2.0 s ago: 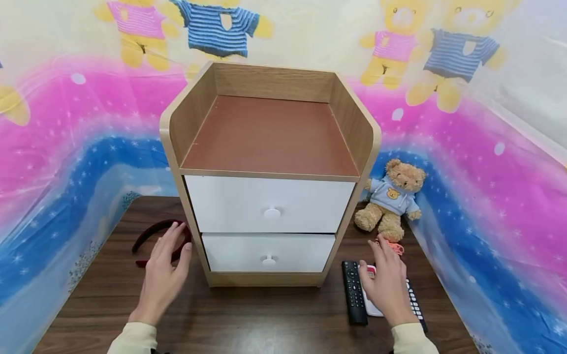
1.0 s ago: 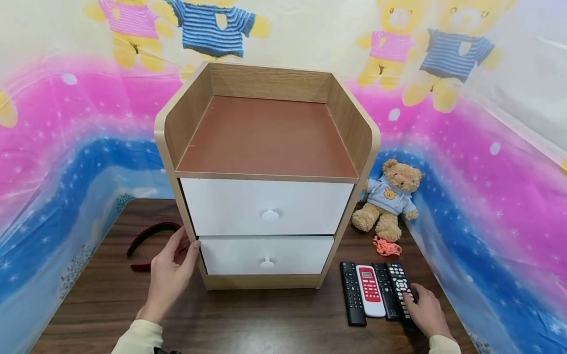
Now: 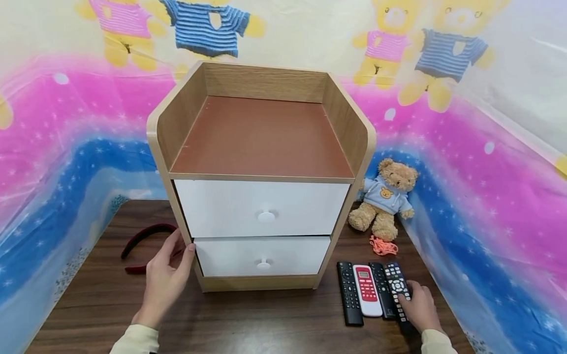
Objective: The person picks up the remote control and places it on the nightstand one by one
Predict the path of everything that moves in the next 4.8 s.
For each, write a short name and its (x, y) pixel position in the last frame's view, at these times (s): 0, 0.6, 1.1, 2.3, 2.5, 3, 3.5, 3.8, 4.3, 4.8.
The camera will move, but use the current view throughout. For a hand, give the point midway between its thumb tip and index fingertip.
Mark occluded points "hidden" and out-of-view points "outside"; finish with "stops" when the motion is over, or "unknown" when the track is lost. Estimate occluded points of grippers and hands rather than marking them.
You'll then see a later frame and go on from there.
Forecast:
black remote with white buttons: (400, 292) (400, 295) (399, 279) (382, 244) (365, 232) (302, 171) (245, 138) (221, 129) (203, 134) (198, 135)
right hand: (394, 283) (394, 281) (392, 266) (383, 238) (366, 226) (305, 163) (252, 131) (231, 122) (210, 126) (209, 134)

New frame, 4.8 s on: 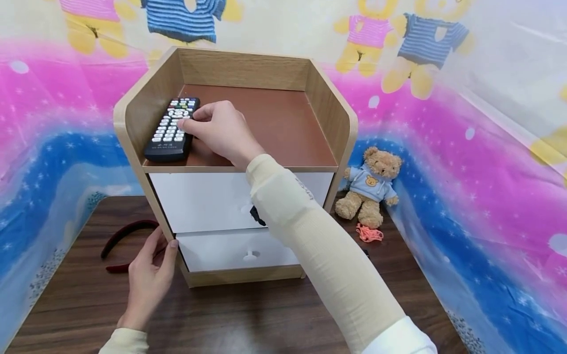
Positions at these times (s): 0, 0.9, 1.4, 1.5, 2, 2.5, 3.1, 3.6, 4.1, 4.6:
small black remote with green button: (367, 293) (367, 293) (367, 293) (367, 293) (367, 293) (364, 274) (363, 272) (364, 272) (366, 262) (352, 241)
right hand: (186, 125) (206, 139) (304, 193) (319, 201) (355, 241) (363, 267) (362, 268) (363, 265) (369, 255) (366, 237)

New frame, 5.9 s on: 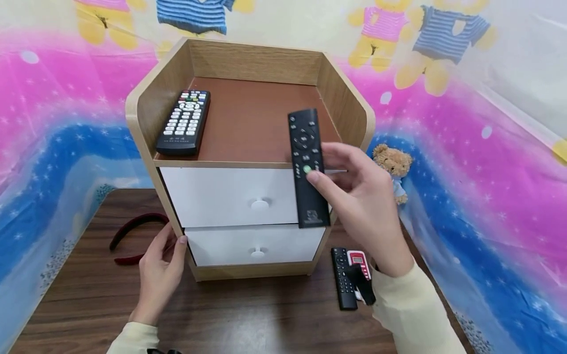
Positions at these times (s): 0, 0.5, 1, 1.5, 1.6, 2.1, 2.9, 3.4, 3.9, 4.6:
small black remote with green button: (308, 167) (257, 127) (227, 122) (221, 123) stops
right hand: (305, 162) (256, 120) (229, 114) (222, 116) (224, 118) (221, 123) (273, 149) (337, 213) (355, 257) (358, 270)

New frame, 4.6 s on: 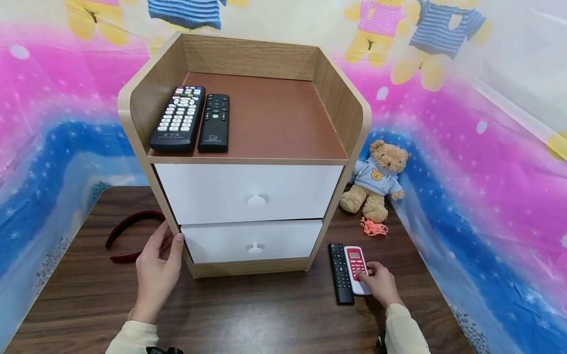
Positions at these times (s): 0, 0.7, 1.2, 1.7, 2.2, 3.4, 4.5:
white and red remote: (357, 270) (357, 269) (356, 268) (357, 267) (365, 252) (303, 158) (251, 115)
right hand: (354, 265) (353, 265) (354, 260) (354, 258) (364, 245) (311, 157) (257, 111)

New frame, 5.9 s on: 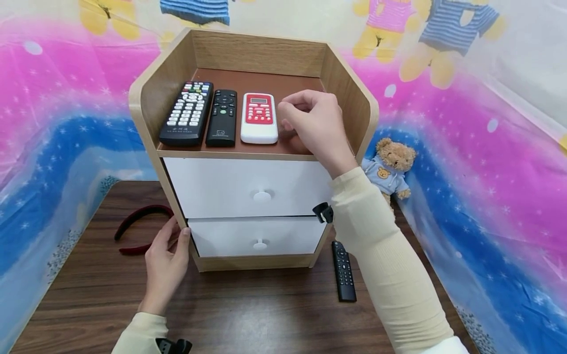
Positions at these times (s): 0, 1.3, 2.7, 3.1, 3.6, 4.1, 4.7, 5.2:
long black remote with dark buttons: (344, 270) (344, 270) (341, 270) (345, 268) (360, 249) (373, 237) (333, 168) (301, 127)
right hand: (276, 109) (341, 247) (339, 263) (344, 260) (358, 241) (374, 231) (340, 161) (303, 120)

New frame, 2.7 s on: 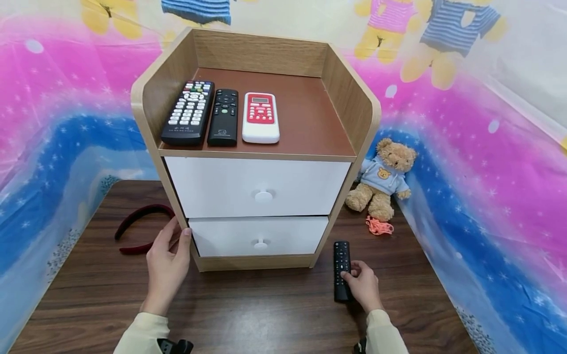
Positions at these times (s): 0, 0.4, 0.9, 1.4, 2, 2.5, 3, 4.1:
long black remote with dark buttons: (342, 270) (346, 268) (362, 250) (377, 238) (340, 166) (304, 126) (296, 115) (294, 119)
right hand: (339, 263) (345, 260) (359, 241) (375, 232) (341, 161) (305, 120) (294, 107) (295, 117)

